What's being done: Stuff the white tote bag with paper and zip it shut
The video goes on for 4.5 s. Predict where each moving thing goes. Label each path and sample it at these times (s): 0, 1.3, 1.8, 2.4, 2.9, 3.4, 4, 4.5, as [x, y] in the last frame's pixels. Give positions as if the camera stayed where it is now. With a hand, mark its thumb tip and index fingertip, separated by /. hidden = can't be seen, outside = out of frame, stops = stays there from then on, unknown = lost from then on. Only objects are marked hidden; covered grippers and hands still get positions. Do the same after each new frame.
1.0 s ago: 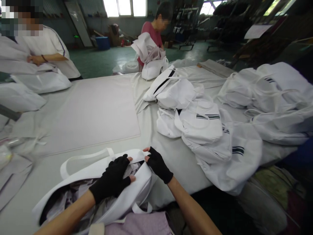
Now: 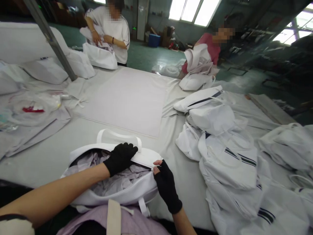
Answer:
left hand: [133, 158]/[136, 150] [157, 162]/[153, 156] unknown
right hand: [157, 167]/[155, 164] [164, 159]/[165, 162] unknown

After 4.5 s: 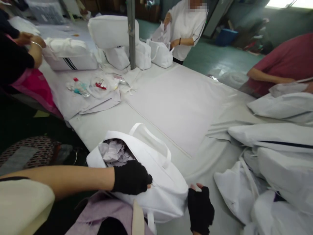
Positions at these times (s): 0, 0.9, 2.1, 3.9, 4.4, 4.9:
white zippered tote bag: [139, 175] [132, 161] [123, 153] [128, 161] [126, 160] [125, 157]
left hand: [148, 185]/[143, 182] [128, 149]/[130, 145] [98, 136]/[102, 136] [98, 145]/[102, 143] [96, 139]/[96, 141] [106, 142]/[106, 146]
right hand: [191, 184]/[195, 185] [125, 145]/[125, 146] [128, 158]/[127, 148] [127, 157]/[124, 148] [128, 155]/[124, 145] [127, 157]/[124, 148]

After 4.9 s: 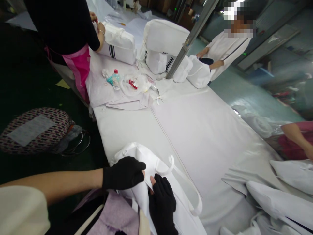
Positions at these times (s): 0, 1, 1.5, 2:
white zippered tote bag: [156, 195] [154, 200] [153, 201] [157, 204]
left hand: [141, 169]/[137, 171] [127, 146]/[121, 153] [125, 147]/[119, 153] [133, 147]/[130, 143]
right hand: [152, 188]/[152, 177] [136, 159]/[133, 160] [165, 214]/[160, 216] outside

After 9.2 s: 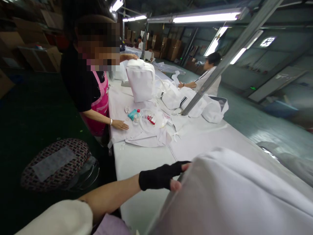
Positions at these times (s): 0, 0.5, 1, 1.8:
white zippered tote bag: [230, 199] [158, 202] [152, 187] [151, 186]
left hand: [180, 193]/[195, 173] [173, 219]/[178, 198] [153, 184]/[156, 168] [152, 168]/[151, 154]

